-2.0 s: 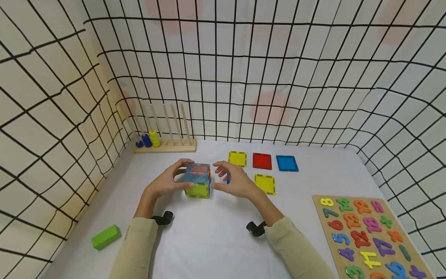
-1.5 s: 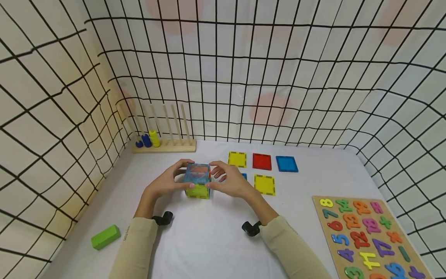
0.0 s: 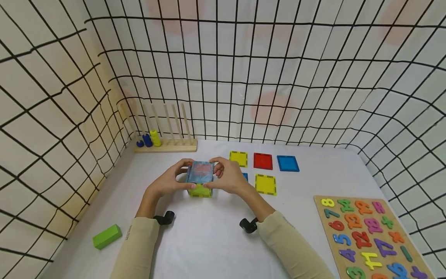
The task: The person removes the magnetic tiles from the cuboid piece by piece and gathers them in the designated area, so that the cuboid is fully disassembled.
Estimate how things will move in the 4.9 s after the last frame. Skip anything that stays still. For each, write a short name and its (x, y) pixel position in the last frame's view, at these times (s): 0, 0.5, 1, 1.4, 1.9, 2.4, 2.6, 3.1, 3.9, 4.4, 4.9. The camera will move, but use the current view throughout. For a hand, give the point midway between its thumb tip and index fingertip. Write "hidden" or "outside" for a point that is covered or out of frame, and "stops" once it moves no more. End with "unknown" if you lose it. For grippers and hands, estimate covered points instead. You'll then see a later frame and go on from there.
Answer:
translucent light blue square magnetic tile: (201, 172) (218, 168) (253, 168) (277, 175) (292, 181) (294, 185) stops
right hand: (210, 173) (228, 168) (262, 170) (284, 177) (298, 182) (300, 186) (301, 187) (299, 185) (267, 179) (240, 182) (220, 186)

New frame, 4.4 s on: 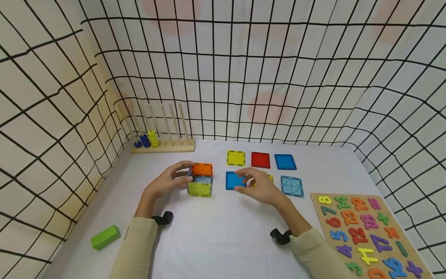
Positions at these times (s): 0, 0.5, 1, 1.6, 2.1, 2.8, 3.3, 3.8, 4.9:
yellow square magnetic tile: (199, 189) (199, 189) (199, 189) (199, 189) (199, 189) (207, 187) (222, 189) (230, 195) (235, 208)
right hand: (238, 181) (218, 185) (209, 187) (204, 187) (202, 185) (216, 186) (229, 182) (237, 190) (242, 201)

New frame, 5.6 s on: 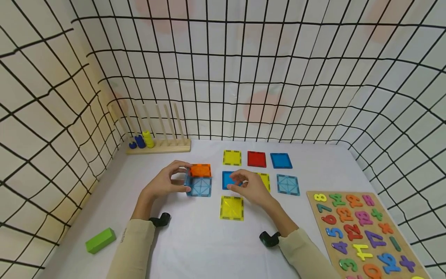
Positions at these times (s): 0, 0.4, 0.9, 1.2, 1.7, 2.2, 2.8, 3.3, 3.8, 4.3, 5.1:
orange square magnetic tile: (201, 170) (201, 170) (201, 170) (201, 170) (201, 170) (202, 170) (211, 163) (235, 169) (259, 186) (265, 200) (264, 209)
right hand: (232, 182) (220, 171) (213, 168) (211, 168) (208, 166) (207, 167) (220, 162) (244, 164) (266, 182) (272, 192) (270, 201)

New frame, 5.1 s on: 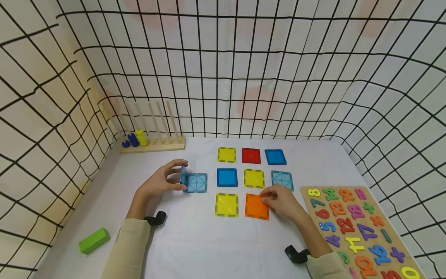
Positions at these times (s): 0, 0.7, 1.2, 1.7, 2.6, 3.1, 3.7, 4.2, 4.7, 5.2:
translucent light blue square magnetic tile: (197, 183) (197, 183) (197, 183) (197, 183) (197, 183) (197, 183) (198, 182) (201, 180) (218, 178) (245, 183)
right hand: (265, 197) (260, 188) (239, 175) (222, 172) (209, 176) (204, 178) (202, 181) (205, 180) (222, 179) (248, 184)

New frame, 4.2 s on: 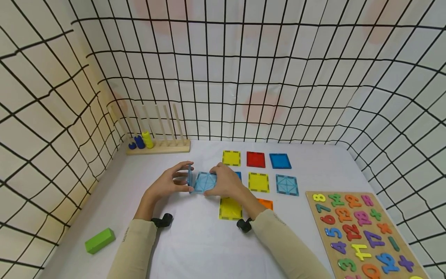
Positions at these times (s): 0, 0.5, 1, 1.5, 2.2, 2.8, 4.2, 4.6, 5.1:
translucent light blue square magnetic tile: (206, 182) (223, 181) (250, 185) (270, 191) (284, 205) (290, 210) stops
translucent light blue square magnetic tile: (190, 178) (190, 179) (190, 179) (189, 178) (189, 178) (190, 178) hidden (192, 176) (202, 183)
right hand: (210, 183) (227, 182) (253, 187) (273, 192) (285, 205) (291, 211) stops

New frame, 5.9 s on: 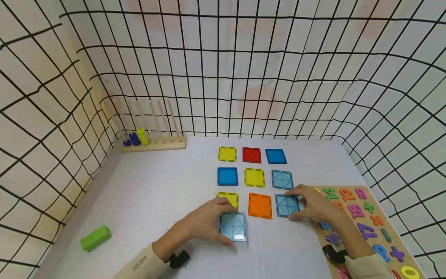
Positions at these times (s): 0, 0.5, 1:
translucent light blue square magnetic tile: (233, 226) (233, 238) (233, 238)
left hand: (240, 228) (241, 240) (240, 240)

